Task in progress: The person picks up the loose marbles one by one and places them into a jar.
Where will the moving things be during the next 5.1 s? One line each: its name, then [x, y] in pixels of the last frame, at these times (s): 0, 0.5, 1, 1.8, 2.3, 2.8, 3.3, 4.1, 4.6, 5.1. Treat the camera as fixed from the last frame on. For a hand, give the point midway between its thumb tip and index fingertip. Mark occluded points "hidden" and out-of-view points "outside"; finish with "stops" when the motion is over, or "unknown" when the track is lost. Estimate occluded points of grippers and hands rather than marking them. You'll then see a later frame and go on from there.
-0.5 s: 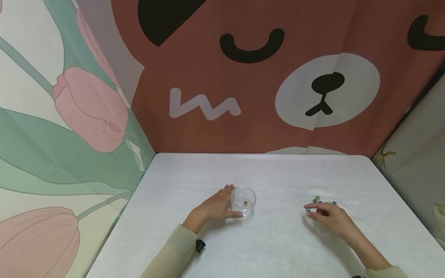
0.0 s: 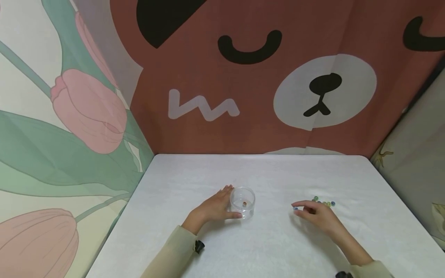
blue glass marble: [296, 208] [284, 206] [271, 202] [257, 198] [250, 196] [247, 197] hidden hidden hidden hidden
right hand: [296, 209] [284, 206] [270, 203] [256, 200] [250, 198] [247, 198] [247, 195] [256, 194] [270, 196] [282, 198]

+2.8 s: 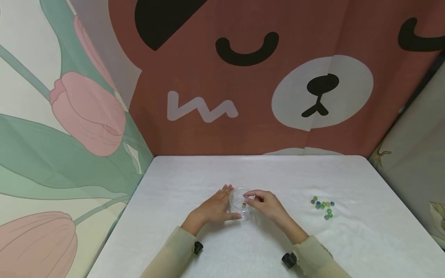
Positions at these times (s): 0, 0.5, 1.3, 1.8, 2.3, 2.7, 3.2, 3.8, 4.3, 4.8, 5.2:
right hand: [246, 199] [246, 196] [255, 195] [269, 197] [281, 198] [290, 200] [305, 203] [324, 203] [333, 201] [337, 203] [337, 205]

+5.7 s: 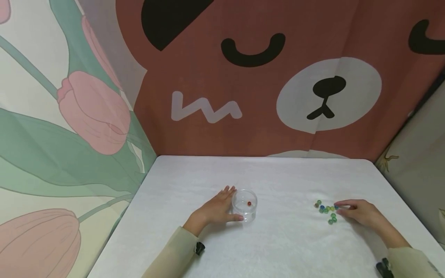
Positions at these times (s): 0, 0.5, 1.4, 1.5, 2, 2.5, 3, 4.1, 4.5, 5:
dark blue glass marble: [337, 208] [338, 206] [322, 205] [320, 205] [311, 205] [300, 205] [288, 205] [256, 202] [250, 202] [245, 202]
right hand: [339, 208] [341, 206] [323, 206] [321, 205] [312, 206] [302, 206] [290, 207] [257, 205] [250, 204] [249, 199]

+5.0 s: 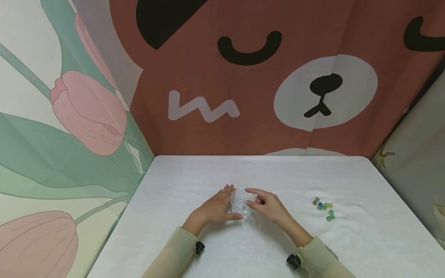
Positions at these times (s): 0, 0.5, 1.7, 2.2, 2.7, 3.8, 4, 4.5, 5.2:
right hand: [248, 198] [248, 197] [280, 197] [295, 197] [310, 199] [333, 203] stops

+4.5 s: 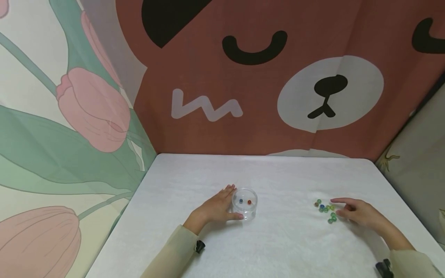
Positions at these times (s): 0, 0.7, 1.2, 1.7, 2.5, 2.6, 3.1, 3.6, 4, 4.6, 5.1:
yellow-green glass marble: [332, 208] [332, 208] [332, 207] [331, 205] [321, 205] [321, 206] [314, 208] [305, 210] [297, 209] [283, 204] [269, 202]
right hand: [337, 206] [334, 207] [335, 207] [333, 205] [321, 207] [321, 207] [315, 209] [306, 211] [298, 209] [283, 205] [270, 204]

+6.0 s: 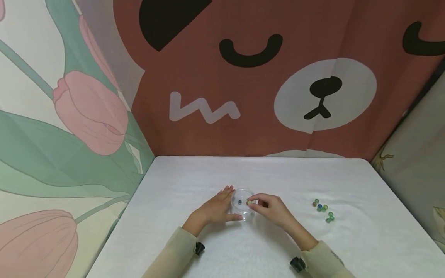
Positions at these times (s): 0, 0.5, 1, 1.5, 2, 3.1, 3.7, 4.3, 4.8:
right hand: [250, 204] [248, 205] [247, 202] [250, 203] [262, 204] [285, 209] [303, 209] [319, 211] [330, 212]

